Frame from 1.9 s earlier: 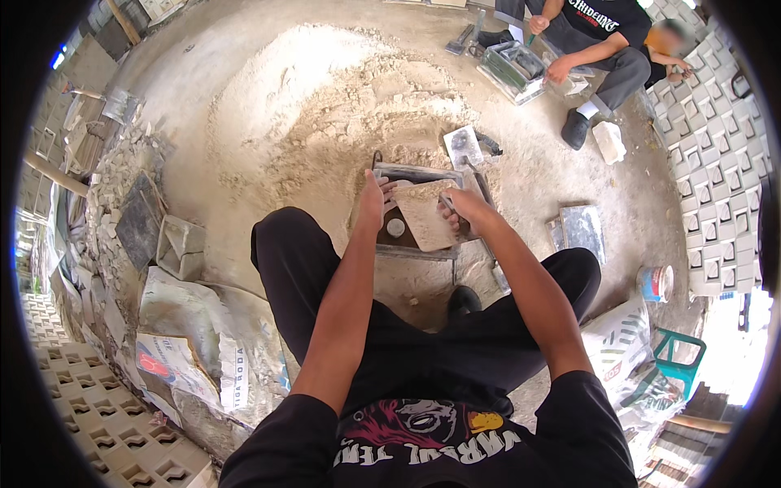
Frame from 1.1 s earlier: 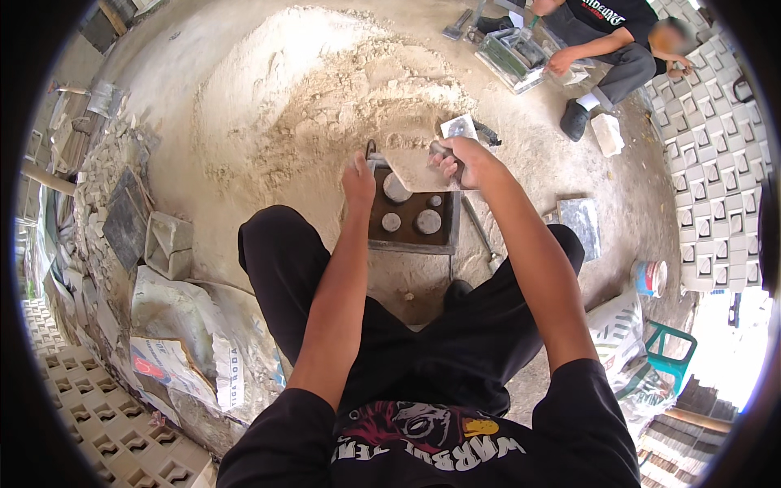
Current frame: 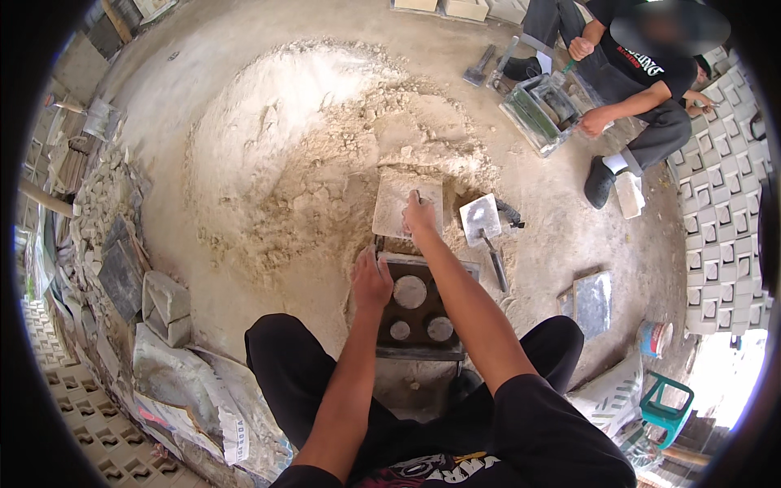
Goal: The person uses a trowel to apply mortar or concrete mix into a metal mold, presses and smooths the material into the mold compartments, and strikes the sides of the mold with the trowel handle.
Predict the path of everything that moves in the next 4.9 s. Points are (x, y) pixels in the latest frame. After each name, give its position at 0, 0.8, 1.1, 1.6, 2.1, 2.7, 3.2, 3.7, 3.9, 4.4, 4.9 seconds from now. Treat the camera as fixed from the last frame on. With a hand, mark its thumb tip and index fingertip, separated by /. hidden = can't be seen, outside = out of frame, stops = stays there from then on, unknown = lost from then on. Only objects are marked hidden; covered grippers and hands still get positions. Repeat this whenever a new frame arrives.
square flat trowel with dark handle: (408, 205) (452, 302) (430, 321) (431, 298) (487, 298) (514, 297) (513, 284) (475, 295) (482, 288) (445, 241) (413, 206)
left hand: (383, 258)/(372, 247) (375, 231)/(385, 226) (393, 244)/(405, 250) (390, 240)/(397, 247) (424, 269)/(419, 256) (445, 294)/(440, 266) (419, 301)/(408, 270) (411, 293)/(402, 261) (418, 302)/(420, 272) (384, 253)/(366, 236) (386, 256)/(375, 239)
right hand: (413, 190)/(406, 207) (468, 290)/(454, 299) (446, 304)/(438, 317) (452, 270)/(442, 279) (518, 276)/(503, 283) (544, 279)/(538, 285) (548, 261)/(537, 273) (510, 265)/(495, 282) (515, 265)/(500, 279) (462, 225)/(452, 240) (415, 192)/(410, 209)

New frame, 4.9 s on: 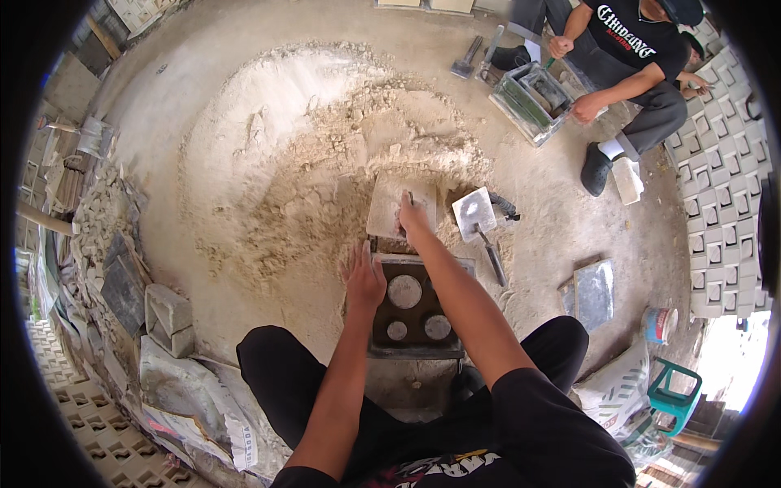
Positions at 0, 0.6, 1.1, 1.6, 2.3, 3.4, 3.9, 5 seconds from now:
square flat trowel with dark handle: (402, 206) (413, 199) (496, 267) (506, 305) (495, 312) (454, 254) (413, 224) (454, 226)
left hand: (377, 258)/(366, 242) (374, 257)/(363, 243) (386, 255)/(370, 241) (440, 265)/(442, 252) (440, 262)/(447, 263) (363, 261)/(359, 257) (371, 257)/(364, 254) (365, 251)/(361, 245)
right hand: (403, 192)/(399, 210) (414, 181)/(415, 206) (512, 266)/(524, 280) (506, 313)/(529, 305) (483, 316)/(508, 314) (459, 238)/(462, 253) (412, 203)/(413, 222) (479, 213)/(478, 241)

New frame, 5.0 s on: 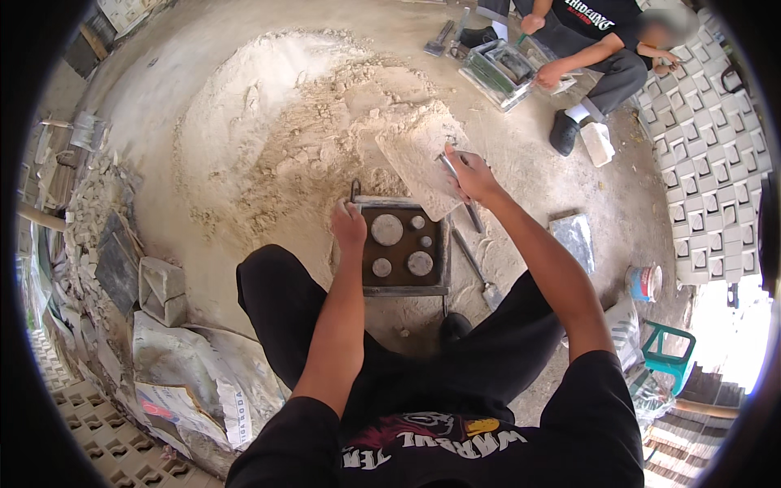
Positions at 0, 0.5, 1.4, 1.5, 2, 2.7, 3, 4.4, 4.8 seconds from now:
square flat trowel with dark handle: (427, 162) (447, 228) (436, 238) (432, 237) (411, 234) (415, 240) (452, 209) (379, 153) (417, 169)
left hand: (349, 202)/(346, 199) (352, 198)/(359, 199) (353, 228)/(381, 235) (349, 230)/(377, 238) (347, 234)/(374, 243) (350, 242)/(355, 246) (346, 224)/(345, 219) (361, 211)/(350, 199) (361, 206)/(350, 196)
right hand: (448, 148)/(449, 176) (458, 229)/(477, 235) (449, 250)/(466, 224) (446, 251)/(460, 222) (422, 258)/(425, 222) (419, 276)/(427, 247) (443, 208)/(467, 210) (378, 143)/(379, 161) (427, 163)/(432, 187)

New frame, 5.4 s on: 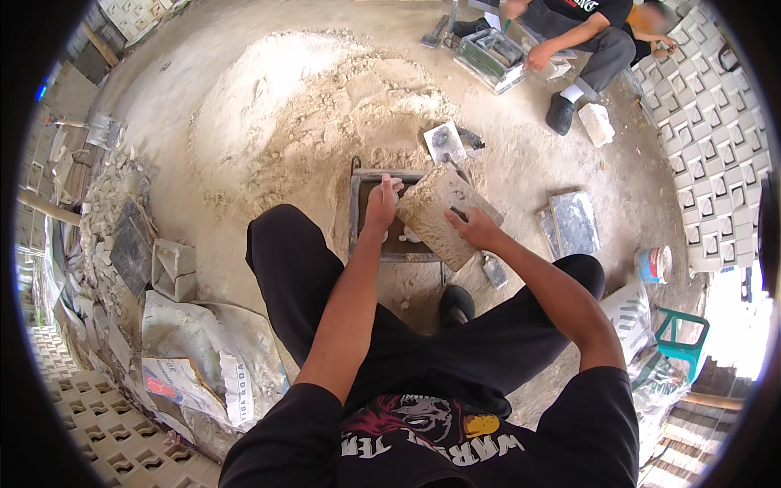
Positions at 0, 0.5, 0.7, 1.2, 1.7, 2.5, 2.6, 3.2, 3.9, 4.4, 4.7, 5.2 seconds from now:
square flat trowel with dark handle: (449, 216) (449, 211) (446, 210) (445, 206) (460, 189) (482, 184) (489, 183) (501, 187) (475, 175) stops
left hand: (385, 177)/(396, 181) (387, 186)/(397, 192) (377, 187)/(389, 194) (383, 187)/(393, 192) (418, 243)/(410, 216) (438, 265)/(441, 235) (443, 257)/(444, 228) (426, 213)/(420, 186) (400, 221)/(384, 193) (402, 218)/(388, 194) (402, 222)/(375, 196) (429, 259)/(412, 206)
right hand: (445, 213)/(456, 222) (433, 221)/(448, 228) (427, 223)/(442, 226) (435, 233)/(443, 227) (439, 195)/(453, 202) (471, 172)/(482, 185) (479, 169)/(490, 182) (492, 172)/(502, 185) (466, 161)/(477, 176) (462, 163)/(474, 177) stops

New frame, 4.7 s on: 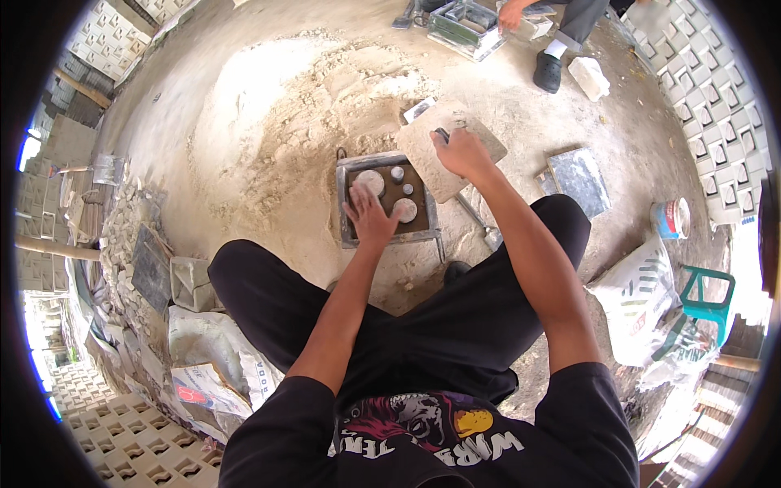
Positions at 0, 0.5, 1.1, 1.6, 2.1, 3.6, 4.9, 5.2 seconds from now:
square flat trowel with dark handle: (450, 148) (453, 150) (446, 150) (454, 150) (441, 147) (453, 155) (519, 167) (516, 205)
left hand: (396, 203)/(365, 181) (427, 237)/(402, 186) (413, 220)/(398, 193) (408, 216)/(395, 193) (374, 209)/(350, 191) (427, 244)/(426, 213) (436, 207)/(429, 208) (458, 209)/(457, 201)
right hand: (436, 134)/(454, 144) (436, 138)/(455, 147) (430, 138)/(447, 148) (436, 139)/(454, 150) (425, 134)/(443, 149) (437, 141)/(455, 151) (502, 159)/(506, 174) (509, 200)/(515, 209)

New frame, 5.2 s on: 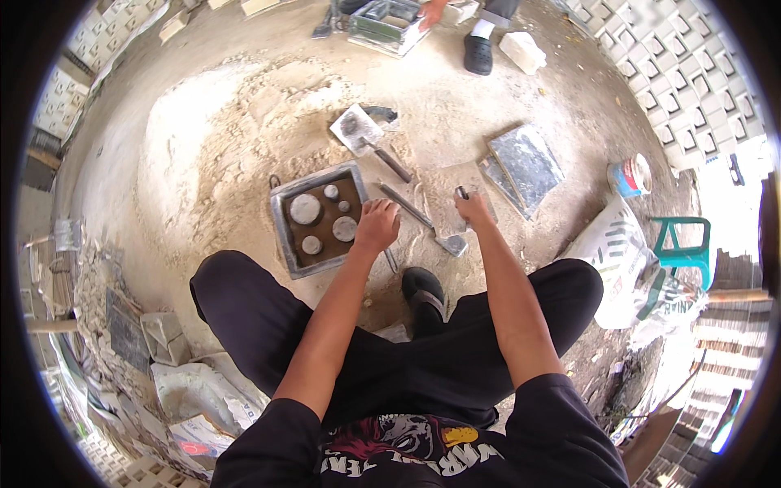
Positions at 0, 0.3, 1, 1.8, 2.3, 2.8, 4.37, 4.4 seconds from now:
square flat trowel with dark handle: (461, 199) (454, 175) (303, 137) stops
metal tamper rod with flat head: (422, 220) (422, 220) (422, 220) (422, 220) (422, 220) (417, 184) (258, 226) (260, 224)
left hand: (399, 217)/(397, 208) (392, 209)/(392, 199) (280, 163)/(276, 160) (379, 216)/(372, 198) (377, 234)/(368, 212) (345, 212)/(335, 193) (288, 225)/(297, 230) (288, 224)/(297, 230)
right hand: (453, 194)/(462, 202) (444, 176)/(452, 182) (306, 135)/(312, 134) (397, 200)/(400, 192) (403, 213)/(405, 201) (407, 179)/(413, 175) (269, 196)/(283, 222) (270, 197)/(283, 222)

